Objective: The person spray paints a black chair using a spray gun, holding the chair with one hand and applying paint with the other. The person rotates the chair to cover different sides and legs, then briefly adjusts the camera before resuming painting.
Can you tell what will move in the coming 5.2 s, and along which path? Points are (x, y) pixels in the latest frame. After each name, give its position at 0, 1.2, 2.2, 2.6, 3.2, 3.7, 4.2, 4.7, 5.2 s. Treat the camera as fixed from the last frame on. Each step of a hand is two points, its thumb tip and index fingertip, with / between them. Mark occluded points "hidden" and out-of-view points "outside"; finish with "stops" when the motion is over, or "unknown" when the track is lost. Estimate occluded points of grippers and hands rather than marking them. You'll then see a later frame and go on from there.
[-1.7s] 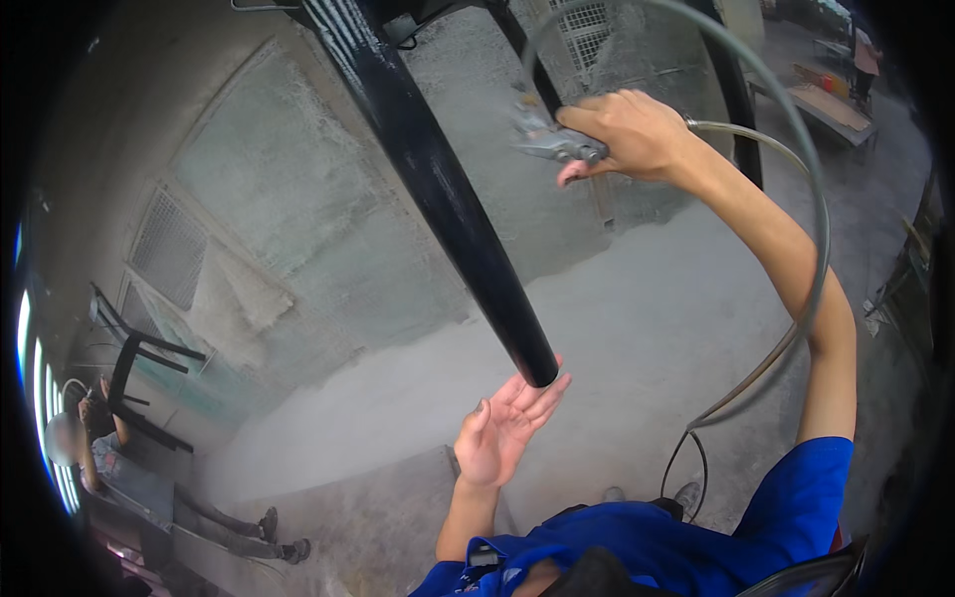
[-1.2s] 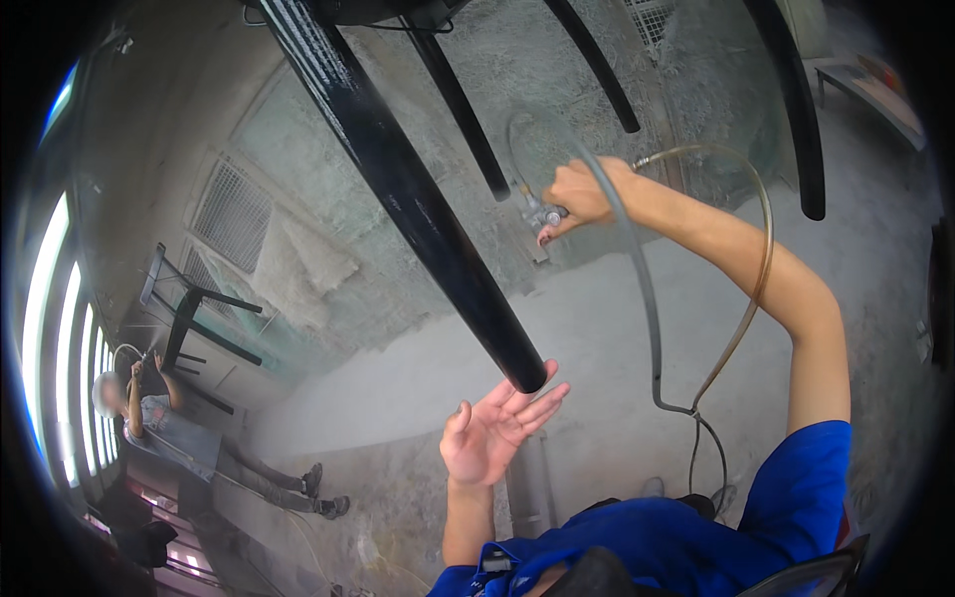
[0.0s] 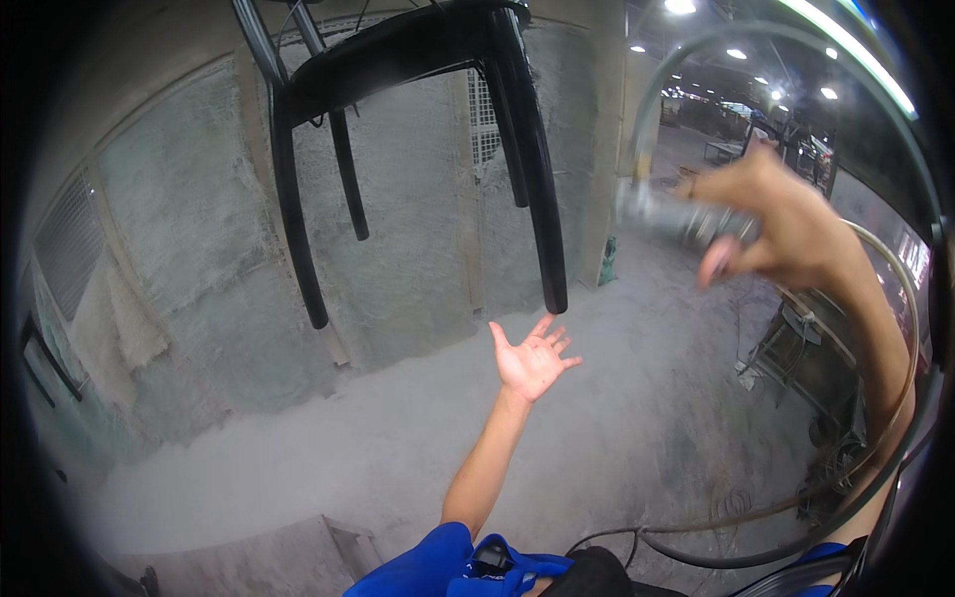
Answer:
black chair: (400, 63) (407, 56) (344, 76) (341, 75) (341, 75) (341, 75) hidden hidden hidden
metal spray gun with hoses: (679, 219) (347, 206) (632, 59) (613, 275) (728, 361) (742, 307) (772, 288) (768, 255) (762, 238)
left hand: (490, 324)/(556, 315) (524, 309)/(599, 302) (358, 372)/(433, 370) (410, 467)/(429, 467) (533, 494)/(533, 501) (595, 338)/(589, 341) (726, 344)/(725, 351) (658, 346)/(651, 348) (710, 314)/(709, 314)
right hand: (683, 271)/(700, 226) (357, 249)/(384, 198) (673, 31)/(622, 70) (641, 268)/(605, 289) (722, 360)/(719, 370) (739, 307)/(742, 315) (767, 287)/(773, 292) (764, 255)/(770, 258) (763, 239)/(766, 240)

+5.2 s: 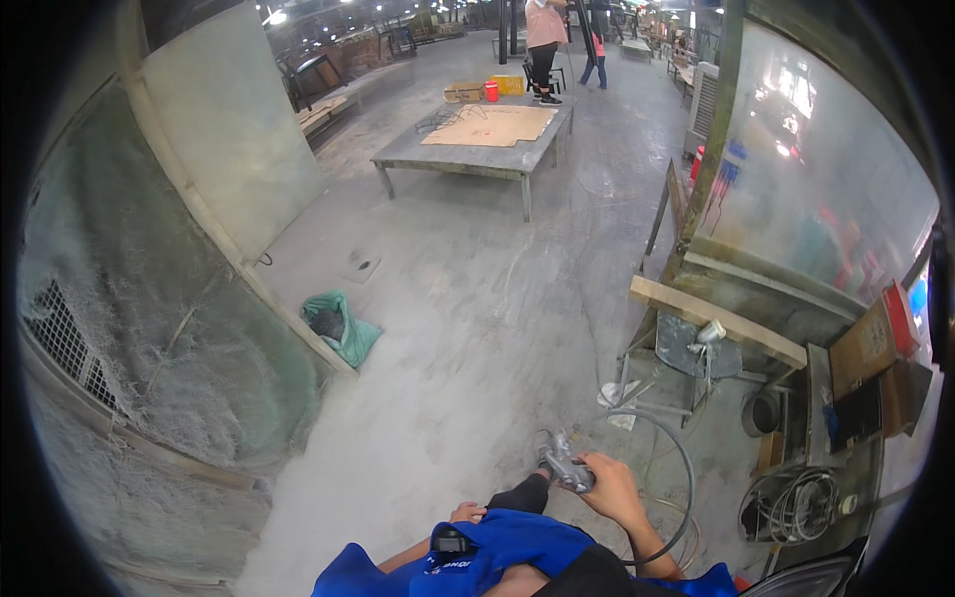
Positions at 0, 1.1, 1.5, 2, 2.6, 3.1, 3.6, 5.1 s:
metal spray gun with hoses: (564, 464) (620, 327) (634, 281) (724, 384) (769, 434) hidden hidden hidden
left hand: (489, 518)/(490, 509) (490, 457)/(488, 458) (568, 350)/(584, 358) (634, 466)/(647, 442) (689, 499)/(691, 479) (683, 521)/(681, 496) (688, 516)/(680, 491) (697, 504)/(684, 469)
right hand: (564, 483)/(578, 460) (566, 341)/(555, 342) (582, 322)/(576, 306) (659, 428)/(650, 433) (703, 450)/(686, 448) (681, 438)/(675, 436) stops

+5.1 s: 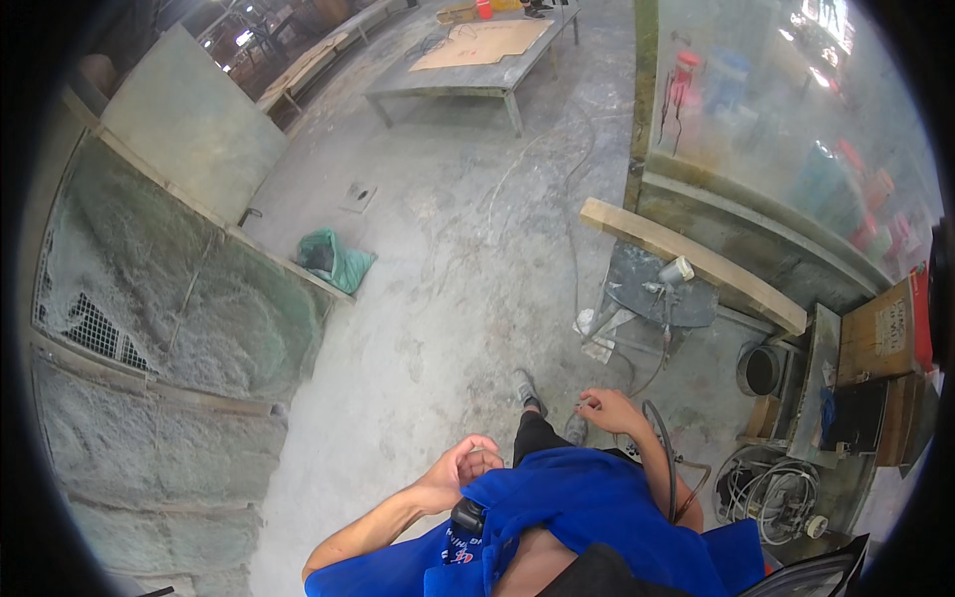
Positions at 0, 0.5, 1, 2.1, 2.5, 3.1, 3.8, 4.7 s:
metal spray gun with hoses: hidden hidden (603, 411) (607, 420) (604, 419) (565, 403) (568, 391) (625, 436)
left hand: (494, 498)/(497, 453) (497, 506)/(497, 460) (485, 501)/(479, 465) (488, 507)/(486, 466) (493, 510)/(491, 474) (495, 511)/(494, 477) (463, 546)/(474, 521) (471, 537)/(495, 506)
right hand: (577, 411)/(583, 399) (573, 421)/(573, 406) (591, 551)/(592, 579) (626, 559)/(625, 582) (663, 540)/(642, 565) (603, 485)/(577, 474) (605, 515)/(604, 503) (502, 478)/(487, 478)

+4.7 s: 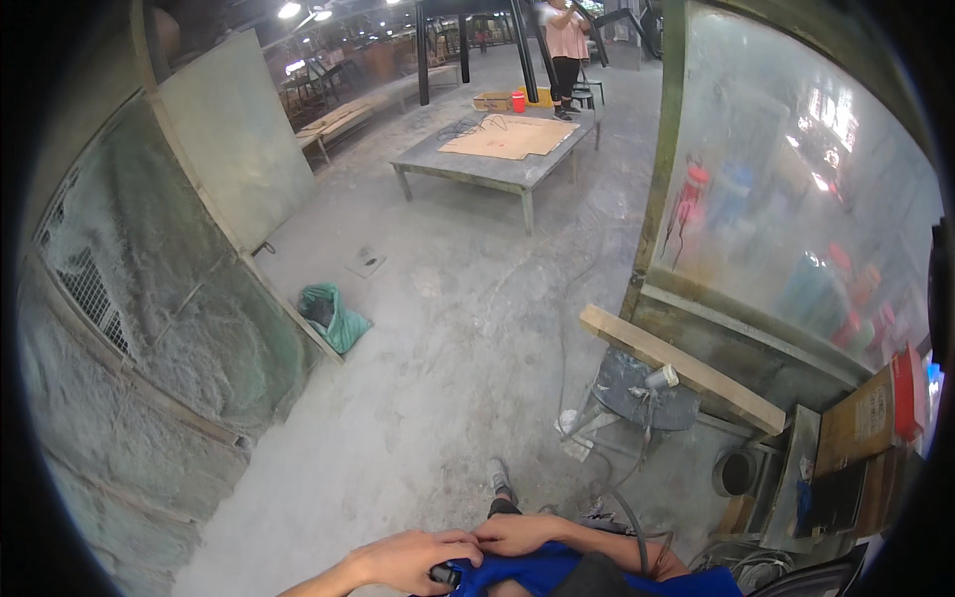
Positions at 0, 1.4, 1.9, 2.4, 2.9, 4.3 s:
metal spray gun with hoses: (604, 518) (627, 530) (641, 512) (622, 528) hidden (660, 551)
left hand: (449, 593)/(478, 566) (469, 575)/(493, 554) (458, 558)/(475, 541) (454, 580)/(476, 563) (463, 551)/(490, 531) (482, 580)/(499, 553)
right hand: (480, 547)/(464, 546) (509, 578)/(478, 563) (508, 562)/(490, 545) (515, 560)/(500, 556) (554, 509)/(543, 496) (574, 514)/(567, 505)

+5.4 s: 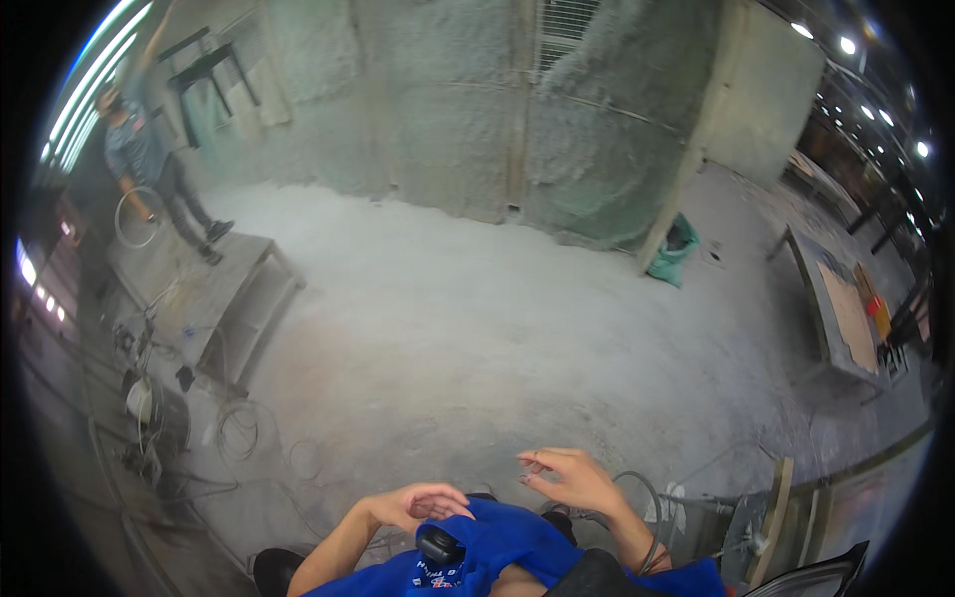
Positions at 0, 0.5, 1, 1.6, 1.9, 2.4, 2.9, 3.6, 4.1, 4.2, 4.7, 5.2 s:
metal spray gun with hoses: hidden (515, 494) (504, 478) (494, 470) (518, 455) (613, 407) (645, 380) (651, 368) (650, 370) (650, 371) (653, 367) (659, 369)
left hand: (427, 542)/(468, 504) (411, 481)/(426, 479) (455, 456)/(482, 460) (484, 450)/(506, 445) (508, 436)/(531, 429) (613, 385)/(631, 387) (645, 360)/(663, 366) (654, 347)/(671, 357) (651, 349)/(669, 361) (651, 350)/(669, 362) (655, 349)/(671, 360) (662, 349)/(678, 361)
right hand: (527, 481)/(521, 458) (357, 524)/(343, 505) (377, 507)/(370, 493) (483, 520)/(484, 522) (563, 541)/(563, 541) (590, 528)/(584, 526) (607, 516)/(607, 519) (611, 505)/(602, 520) (607, 508)/(601, 528) (611, 506)/(607, 526) (607, 514)/(601, 513) (620, 496)/(614, 502)

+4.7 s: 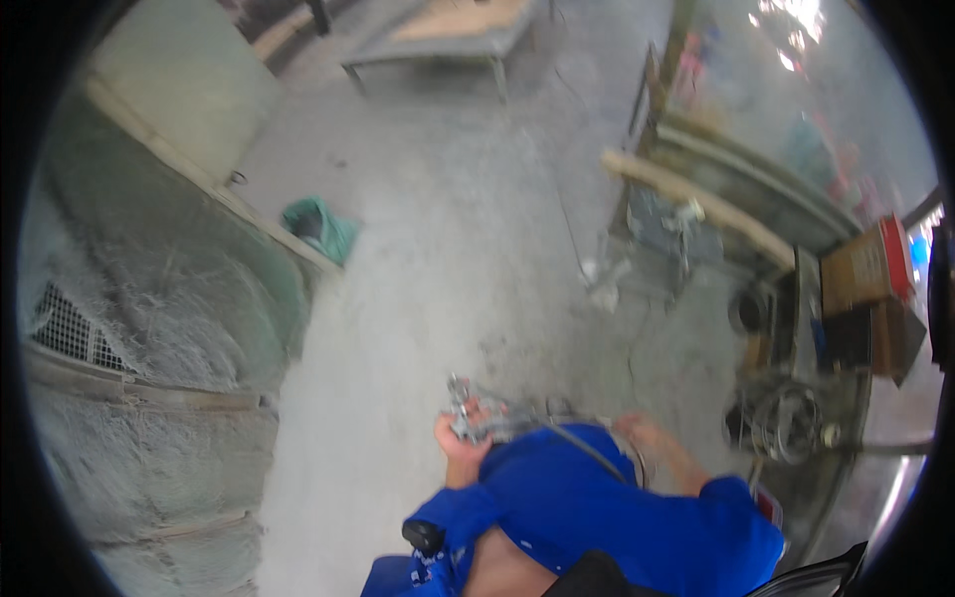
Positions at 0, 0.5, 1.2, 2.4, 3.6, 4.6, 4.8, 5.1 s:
metal spray gun with hoses: (472, 418) (478, 424) (471, 428) (475, 427) (489, 426) (520, 416) (519, 420) (513, 420)
black smartphone: hidden hidden hidden (624, 432) (597, 412) (638, 392) (641, 410) (635, 412)
left hand: (450, 415)/(464, 382) (453, 415)/(469, 381) (447, 423)/(462, 389) (449, 422)/(466, 387) (465, 418)/(479, 411) (497, 411)/(508, 405) (499, 409)/(510, 400) (493, 411)/(503, 398)
right hand: (616, 427)/(613, 427) (602, 421)/(605, 419) (606, 427)/(603, 430) (617, 416)/(614, 429) (608, 415)/(606, 415) (626, 410)/(624, 394) (626, 421)/(622, 409) (608, 415)/(603, 404)

